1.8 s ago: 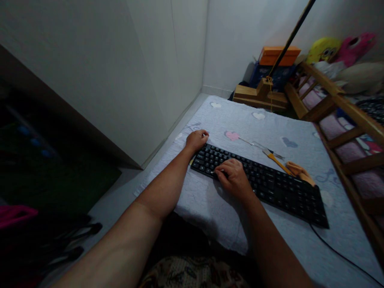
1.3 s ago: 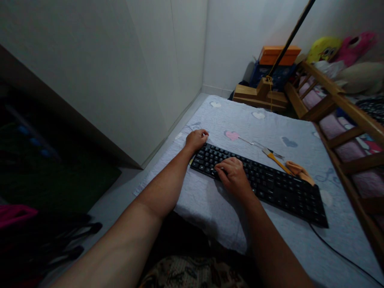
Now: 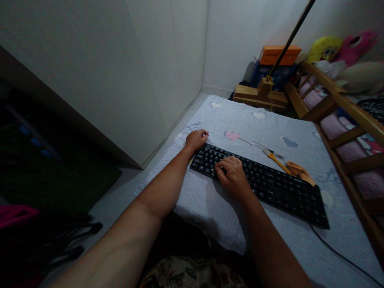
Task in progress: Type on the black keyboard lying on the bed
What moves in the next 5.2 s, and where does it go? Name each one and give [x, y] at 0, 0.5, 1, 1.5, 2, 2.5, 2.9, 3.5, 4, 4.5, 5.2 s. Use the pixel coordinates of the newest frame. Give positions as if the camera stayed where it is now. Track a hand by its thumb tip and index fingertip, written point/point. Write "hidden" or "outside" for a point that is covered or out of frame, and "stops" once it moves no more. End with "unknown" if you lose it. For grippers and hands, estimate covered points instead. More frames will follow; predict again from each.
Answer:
small white cotton swab: [217, 167] [213, 167] [210, 167] [210, 168] [208, 169] [211, 172] [207, 171] [215, 173] [216, 172] [217, 169] [217, 168]
right hand: [217, 167]/[214, 171] [213, 167]/[210, 170] [210, 168]/[207, 171] [209, 169]/[207, 171] [209, 170]/[206, 173] [213, 172]/[210, 176] [210, 172]/[207, 175] [217, 171]/[214, 176] [216, 170]/[214, 175] [217, 168]/[214, 172] [216, 167]/[213, 171]

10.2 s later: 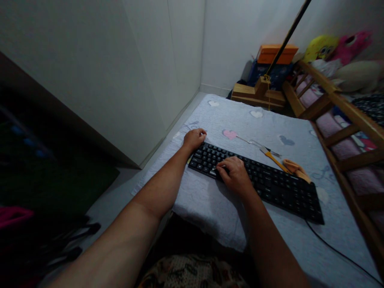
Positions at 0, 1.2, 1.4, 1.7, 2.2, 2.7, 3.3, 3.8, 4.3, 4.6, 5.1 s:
small white cotton swab: [218, 166] [221, 166] [224, 168] [227, 169] [229, 169] [221, 168] [222, 169] [231, 170] [226, 170] [221, 169] [216, 169]
right hand: [219, 167]/[216, 170] [220, 168]/[219, 171] [224, 168]/[222, 172] [227, 169]/[225, 173] [229, 171]/[227, 175] [221, 169]/[219, 173] [223, 169]/[220, 173] [232, 171]/[230, 176] [226, 170]/[224, 174] [221, 169]/[219, 173] [216, 169]/[213, 171]

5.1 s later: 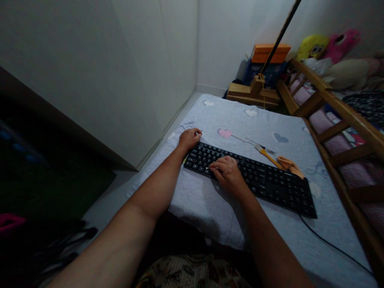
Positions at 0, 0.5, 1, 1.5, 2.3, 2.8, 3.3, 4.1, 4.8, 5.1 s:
small white cotton swab: [211, 168] [208, 169] [209, 170] [210, 172] [213, 175] [216, 175] [209, 172] [222, 176] [213, 173] [218, 174]
right hand: [211, 168]/[208, 170] [208, 170]/[206, 173] [208, 171]/[206, 173] [211, 173]/[209, 177] [215, 174]/[213, 178] [219, 175]/[216, 179] [210, 172]/[208, 176] [224, 175]/[222, 179] [214, 173]/[213, 177] [219, 174]/[217, 179]

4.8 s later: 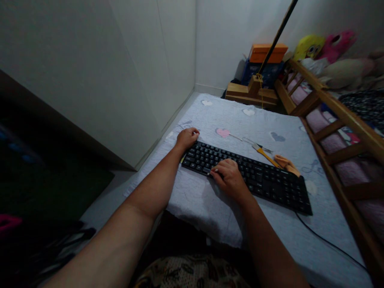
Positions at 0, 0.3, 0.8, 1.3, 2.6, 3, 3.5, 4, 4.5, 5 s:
small white cotton swab: [211, 172] [215, 173] [222, 176] [222, 177] [205, 170] [207, 167] [209, 167] [213, 167] [219, 168] [224, 171]
right hand: [212, 172]/[211, 176] [216, 172]/[214, 177] [224, 173]/[223, 179] [223, 174]/[223, 180] [206, 170]/[203, 172] [206, 167]/[204, 168] [209, 166]/[206, 168] [213, 168]/[210, 170] [220, 168]/[217, 172] [226, 170]/[223, 174]

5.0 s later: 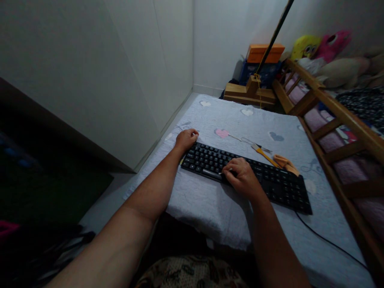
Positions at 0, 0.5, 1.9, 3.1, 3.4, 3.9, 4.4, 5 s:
small white cotton swab: [223, 172] [227, 174] [227, 172] [218, 170] [223, 171] [233, 173] [236, 176] [237, 177]
right hand: [226, 170]/[223, 175] [230, 171]/[228, 177] [227, 173]/[224, 176] [217, 171]/[214, 173] [223, 171]/[220, 174] [234, 173]/[231, 178] [238, 175]/[236, 179] [239, 176]/[237, 181]

